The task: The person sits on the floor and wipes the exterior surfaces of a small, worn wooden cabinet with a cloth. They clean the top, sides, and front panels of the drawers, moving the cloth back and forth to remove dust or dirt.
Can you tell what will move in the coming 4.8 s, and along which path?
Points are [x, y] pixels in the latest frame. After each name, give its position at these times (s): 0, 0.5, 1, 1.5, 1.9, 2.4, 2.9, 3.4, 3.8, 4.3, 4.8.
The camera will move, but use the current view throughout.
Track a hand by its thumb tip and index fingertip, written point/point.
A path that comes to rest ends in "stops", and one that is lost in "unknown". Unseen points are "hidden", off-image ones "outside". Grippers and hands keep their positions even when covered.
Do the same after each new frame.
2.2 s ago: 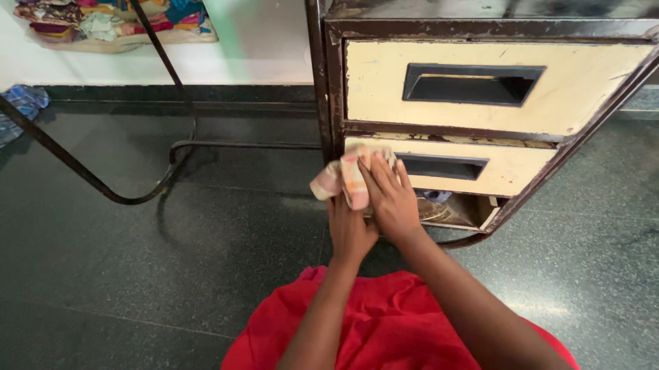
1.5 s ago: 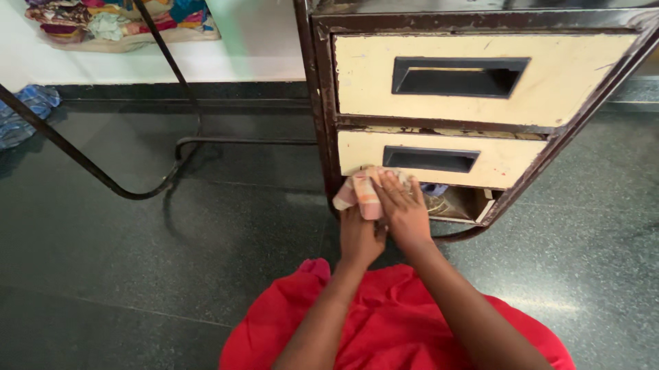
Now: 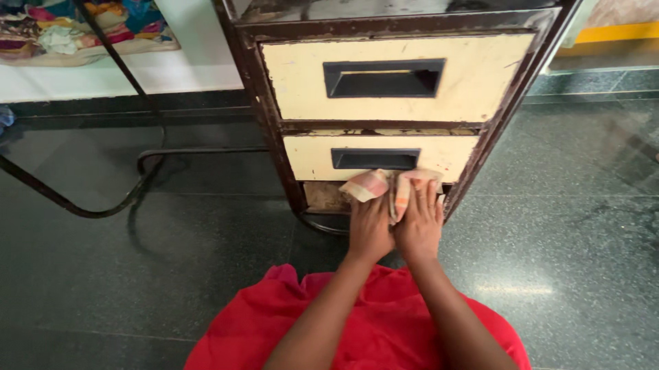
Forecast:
pink and cream checked cloth: [392, 188] [444, 161] [423, 193] [407, 159] [356, 160] [329, 165] [403, 161] [417, 189] [417, 181] [347, 189] [281, 178]
left hand: [398, 220]/[390, 187] [439, 214]/[437, 175] [419, 233]/[423, 197] [397, 190]/[397, 145] [348, 195]/[343, 158] [342, 194]/[321, 165] [402, 201]/[399, 163] [409, 220]/[413, 194] [390, 214]/[384, 174] [339, 210]/[324, 172] [292, 197]/[263, 166]
right hand: [399, 211]/[413, 182] [441, 179]/[466, 150] [426, 211]/[444, 186] [414, 175]/[442, 148] [358, 184]/[379, 153] [335, 186]/[343, 157] [411, 182]/[423, 154] [418, 209]/[435, 185] [428, 188]/[457, 167] [364, 218]/[377, 190] [291, 198]/[292, 171]

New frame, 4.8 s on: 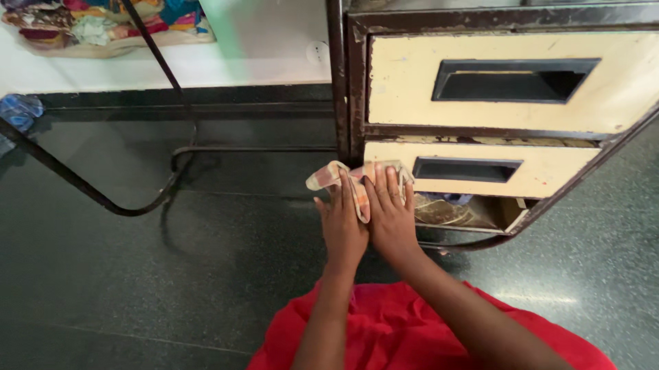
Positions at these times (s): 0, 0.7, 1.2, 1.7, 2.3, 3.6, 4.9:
pink and cream checked cloth: [356, 183] [346, 172] [347, 176] [350, 175] [350, 195] [342, 199] [356, 201]
left hand: [367, 205]/[340, 171] [362, 205]/[342, 173] [371, 204]/[346, 173] [365, 196]/[356, 172] [365, 215]/[351, 189] [352, 211]/[340, 189] [377, 214]/[359, 189]
right hand: [367, 205]/[369, 176] [351, 195]/[342, 164] [357, 197]/[348, 168] [360, 200]/[351, 173] [361, 225]/[353, 196] [355, 229]/[348, 205] [383, 234]/[378, 200]

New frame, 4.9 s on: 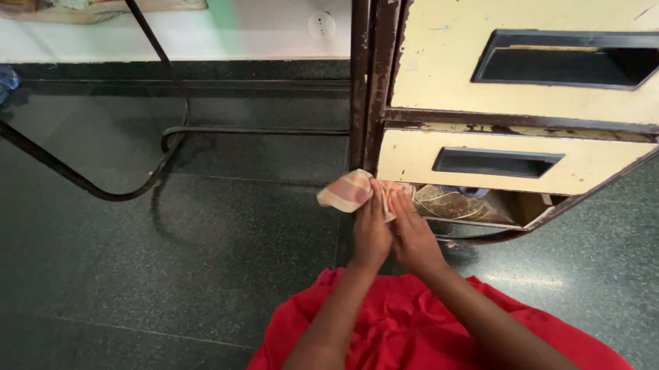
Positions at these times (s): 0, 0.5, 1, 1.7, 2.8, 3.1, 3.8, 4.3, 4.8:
pink and cream checked cloth: [367, 194] [423, 198] [499, 207] outside [539, 197] [566, 186] [452, 165] [387, 167] [393, 193]
left hand: [389, 209]/[371, 181] [442, 209]/[408, 180] [541, 226]/[512, 189] outside [515, 264]/[524, 227] [515, 247]/[537, 198] [431, 220]/[438, 174] [387, 214]/[372, 174] [403, 235]/[387, 196]
right hand: [395, 230]/[392, 194] [448, 238]/[454, 201] [522, 220]/[517, 196] outside [537, 203]/[550, 186] [586, 176]/[610, 158] [465, 158]/[477, 133] [377, 171]/[379, 152] [383, 201]/[382, 183]

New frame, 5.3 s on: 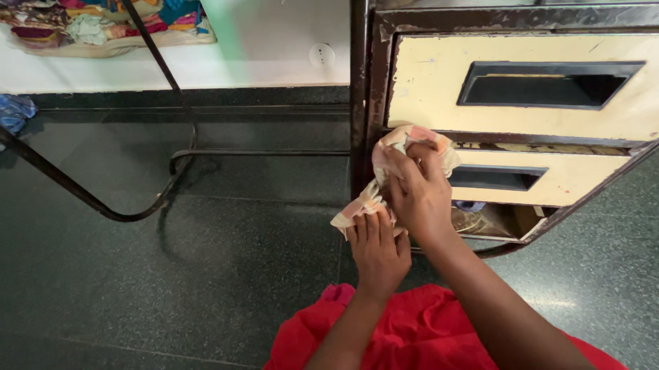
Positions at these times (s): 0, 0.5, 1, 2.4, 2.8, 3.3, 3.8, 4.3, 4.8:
pink and cream checked cloth: [391, 176] [385, 202] [433, 217] [381, 144] [381, 121] [372, 118] [349, 78] [360, 110] [390, 141]
left hand: [402, 234]/[380, 208] [407, 235]/[381, 203] [421, 255]/[414, 216] [402, 225]/[367, 190] [404, 229]/[372, 192] [399, 232]/[365, 189] [400, 233]/[360, 188] [398, 232]/[356, 187] [407, 235]/[374, 195]
right hand: [391, 175]/[390, 154] [388, 203]/[383, 189] [444, 209]/[449, 196] [374, 125]/[374, 105] [376, 112]/[369, 91] [370, 126]/[342, 92] [367, 19]/outside [359, 140]/[336, 90] [376, 171]/[378, 141]

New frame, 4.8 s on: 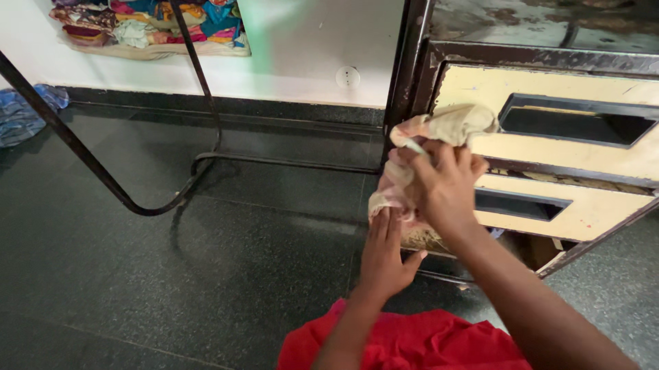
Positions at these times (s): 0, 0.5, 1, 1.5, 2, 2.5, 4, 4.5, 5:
pink and cream checked cloth: [417, 159] [455, 85] [433, 160] [450, 123] [525, 110] outside [449, 161] [523, 158] [523, 162]
left hand: [425, 252]/[396, 210] [458, 190]/[420, 135] [444, 234]/[416, 196] [456, 220]/[423, 183] [499, 222]/[469, 174] [573, 247]/[554, 190] [461, 224]/[421, 181] [488, 240]/[460, 190] [496, 244]/[464, 197]
right hand: [401, 186]/[407, 158] [459, 93]/[463, 62] [441, 163]/[434, 141] [455, 119]/[454, 93] [559, 103]/[573, 76] outside [471, 154]/[476, 131] [545, 143]/[566, 117] [538, 147]/[551, 111]

